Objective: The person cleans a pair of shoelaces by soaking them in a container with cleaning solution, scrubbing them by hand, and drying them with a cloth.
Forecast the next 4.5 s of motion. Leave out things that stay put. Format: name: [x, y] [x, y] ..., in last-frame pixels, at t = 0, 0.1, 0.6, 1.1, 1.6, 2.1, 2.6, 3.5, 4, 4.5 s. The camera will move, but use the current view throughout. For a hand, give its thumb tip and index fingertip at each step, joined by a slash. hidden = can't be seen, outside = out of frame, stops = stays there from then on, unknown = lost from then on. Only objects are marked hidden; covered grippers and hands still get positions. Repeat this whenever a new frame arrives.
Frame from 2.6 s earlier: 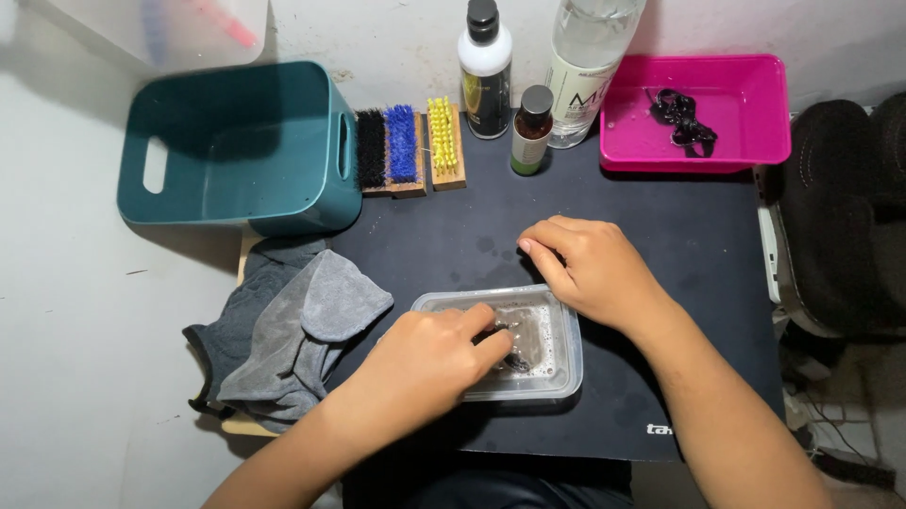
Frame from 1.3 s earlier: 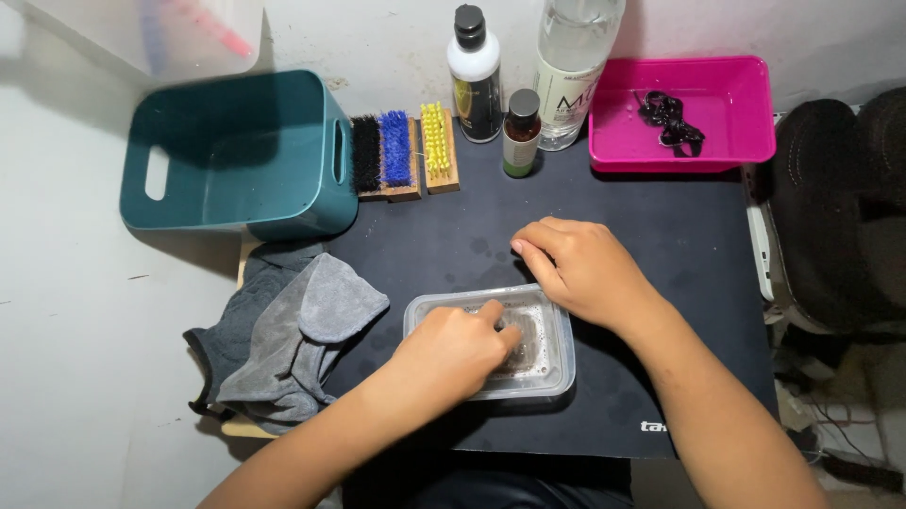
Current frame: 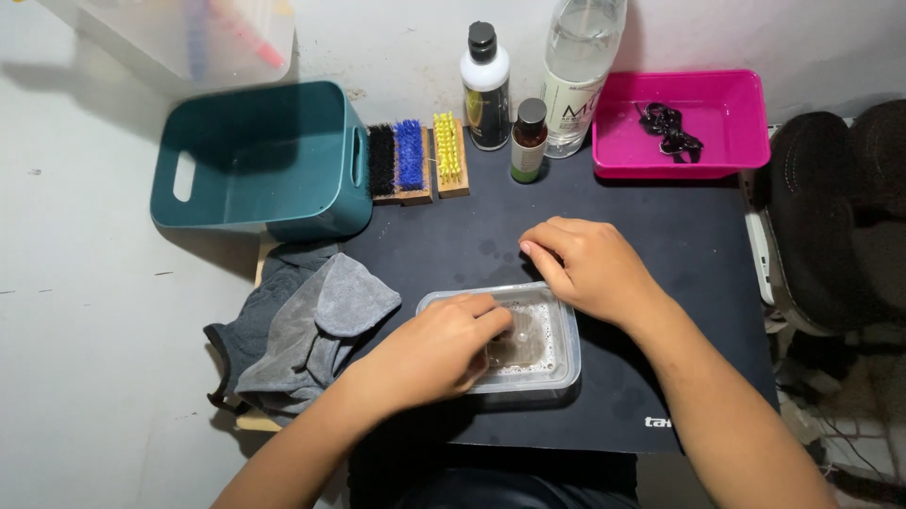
black shoelace: [498, 344] [497, 340] [477, 345] hidden hidden hidden hidden [458, 364] [464, 349] [413, 382]
left hand: [479, 347]/[498, 332] [478, 345]/[503, 337] [462, 266]/[480, 262] [439, 297]/[480, 232] [433, 334]/[482, 271] [443, 284]/[489, 237] [454, 278]/[497, 245] [417, 332]/[429, 285] [413, 324]/[430, 322] [415, 331]/[431, 316]
right hand: [530, 243]/[526, 250] [527, 241]/[521, 244] [480, 268]/[460, 246] [494, 315]/[502, 263] [509, 247]/[513, 178] [474, 271]/[466, 193] [443, 297]/[428, 218] [480, 319]/[464, 321] [486, 356]/[470, 355] [457, 376]/[460, 377]

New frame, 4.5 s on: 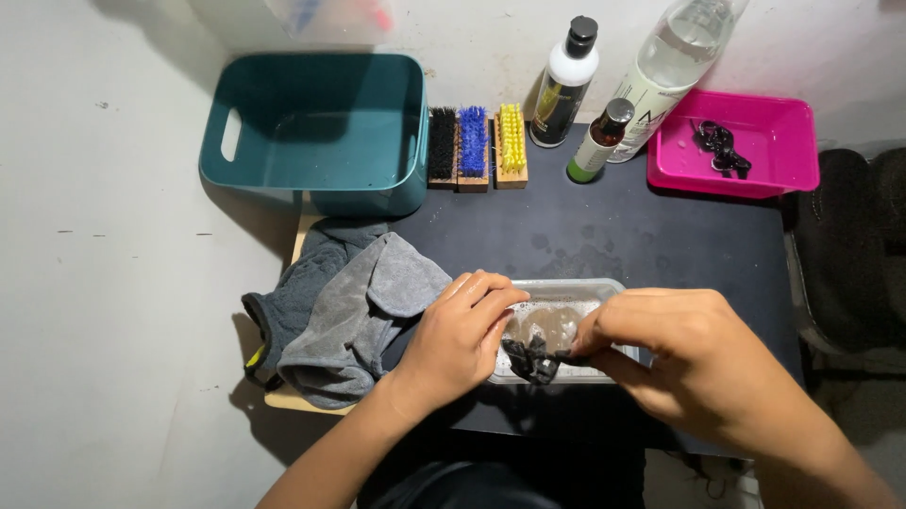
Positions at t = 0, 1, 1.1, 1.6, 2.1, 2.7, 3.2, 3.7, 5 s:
black shoelace: [532, 359] [531, 341] [539, 346] [539, 345] [541, 345] [537, 344] [532, 329] [541, 339] [545, 334]
left hand: [499, 313]/[522, 299] [511, 311]/[526, 310] [511, 311]/[525, 310] [513, 306]/[535, 296] [514, 305]/[535, 301] [516, 301]/[533, 303] stops
right hand: [582, 356]/[587, 357] [565, 353]/[557, 347] [562, 345]/[540, 335] [555, 337]/[543, 338] [551, 339]/[542, 339] [553, 343]/[551, 335] [556, 350]/[561, 341] [557, 331]/[552, 341] [564, 347]/[548, 339]

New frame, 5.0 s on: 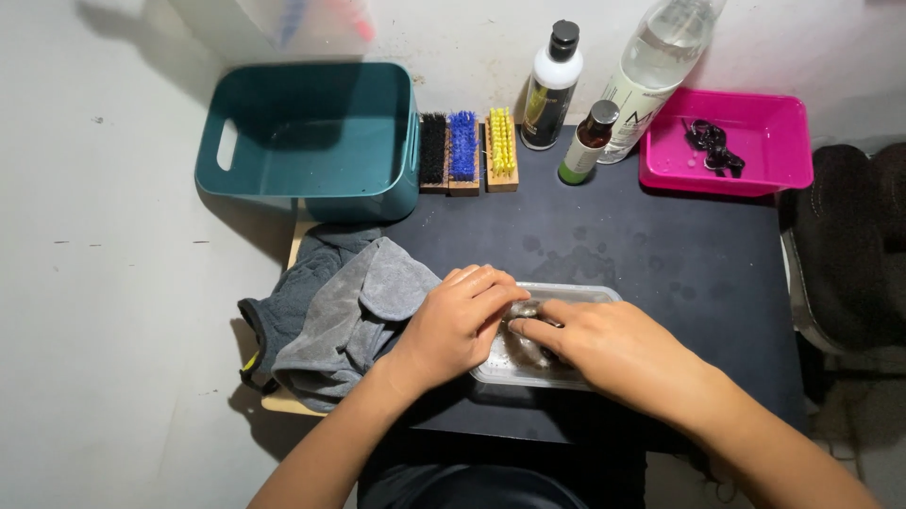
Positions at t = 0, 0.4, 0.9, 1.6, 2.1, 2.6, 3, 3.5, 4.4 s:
black shoelace: [535, 334] [538, 347] [558, 327] hidden hidden [560, 316] hidden hidden hidden
left hand: [506, 299]/[523, 303] [505, 301]/[522, 303] [517, 306]/[531, 297] [555, 262]/[571, 308] [578, 303]/[602, 232] [526, 241]/[569, 188] [536, 269]/[582, 211] [558, 260]/[558, 203] [534, 232]/[568, 168]
right hand: [554, 346]/[538, 339] [549, 337]/[552, 348] [558, 346]/[558, 325] [581, 299]/[572, 267] [565, 251]/[562, 215] [551, 277]/[552, 234] [575, 227]/[574, 181] [593, 225]/[591, 171] [591, 267]/[566, 194]

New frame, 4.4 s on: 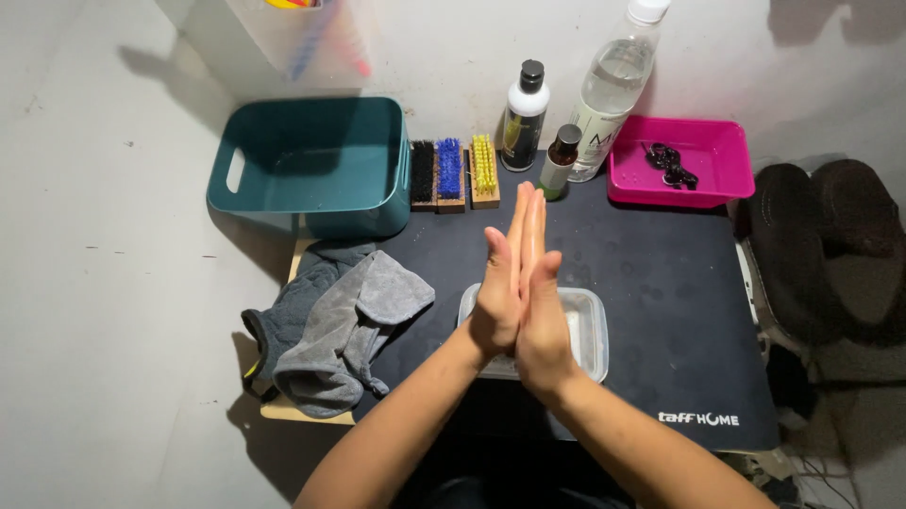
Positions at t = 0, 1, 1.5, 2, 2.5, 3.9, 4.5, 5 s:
clear plastic container: [532, 332] [532, 332] [532, 332] [532, 332] [532, 332] [541, 329] [537, 250] [540, 237]
pink plastic tray: [679, 160] [679, 160] [679, 160] [679, 160] [679, 160] [679, 160] [683, 198] [682, 307]
black shoelace: hidden hidden hidden hidden [545, 254] [644, 143] [642, 209] [642, 209]
left hand: [503, 219]/[532, 172] [594, 310]/[561, 241] [509, 235]/[498, 304] [542, 250]/[526, 315] [555, 251]/[578, 229] [520, 364]/[529, 278] [538, 291]/[521, 197] [540, 276]/[519, 188]
right hand: [551, 248]/[533, 194] [617, 190]/[631, 133] [615, 207]/[560, 192] [612, 217]/[555, 204] [562, 263]/[550, 228] [648, 157]/[650, 133] [660, 242]/[646, 235] [660, 363]/[641, 346]

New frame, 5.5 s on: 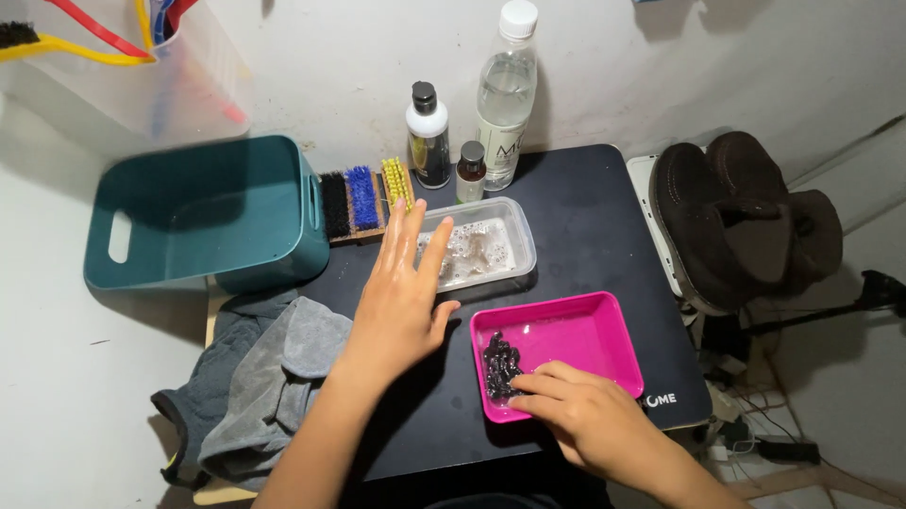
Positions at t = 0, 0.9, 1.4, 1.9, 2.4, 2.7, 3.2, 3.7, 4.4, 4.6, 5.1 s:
pink plastic tray: [556, 356] [495, 367] stops
black shoelace: [503, 372] [485, 378] [450, 386] [479, 371] [483, 367] [469, 359] [487, 367] [478, 362] [517, 394] hidden hidden
black shoelace: [498, 362] [498, 362] [441, 377] [475, 368] [473, 366] [454, 356] [477, 361] [466, 358] hidden hidden hidden
left hand: [454, 298]/[447, 225] [417, 356]/[414, 318] [416, 352]/[413, 317] [415, 350]/[415, 318] [414, 349]/[415, 317] [414, 347]/[414, 317] [415, 349]/[418, 314] [417, 345]/[416, 314] [505, 373]/[507, 362] [518, 371]/[513, 366] [542, 376]/[533, 362]
right hand: [543, 413]/[511, 403] [496, 363]/[476, 360] [463, 406]/[433, 363] [484, 390]/[497, 375] [528, 367]/[480, 338] [545, 343]/[541, 344] [507, 395]/[496, 372] [526, 382]/[492, 367] [525, 386]/[542, 393] [529, 378]/[529, 381] [536, 378]/[539, 387]

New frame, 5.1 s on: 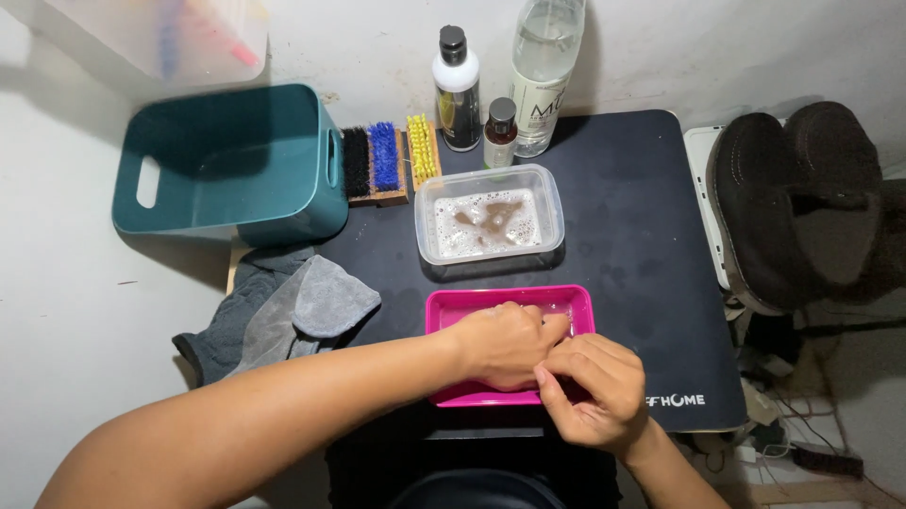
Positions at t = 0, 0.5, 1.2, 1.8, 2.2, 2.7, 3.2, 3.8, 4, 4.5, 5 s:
black shoelace: hidden hidden hidden hidden hidden [512, 307] [482, 341] [446, 382] [462, 364] [492, 332] [483, 366]
left hand: [554, 359]/[546, 344] [552, 367]/[536, 359] [520, 369]/[524, 359] [538, 364]/[521, 365] [558, 377]/[544, 359] [501, 379]/[540, 358] [556, 375]/[564, 356] [375, 274]/[386, 278] [510, 313]/[516, 295] [469, 336]/[467, 340] [479, 337]/[456, 366]
right hand: [540, 365]/[543, 374] [543, 368]/[548, 381] [536, 370]/[541, 379] [544, 371]/[542, 374] [563, 363]/[562, 353] [507, 350]/[503, 353] [539, 355]/[510, 326] [492, 370]/[488, 382] [510, 347]/[507, 359] [508, 327]/[504, 342] [487, 342]/[479, 339]

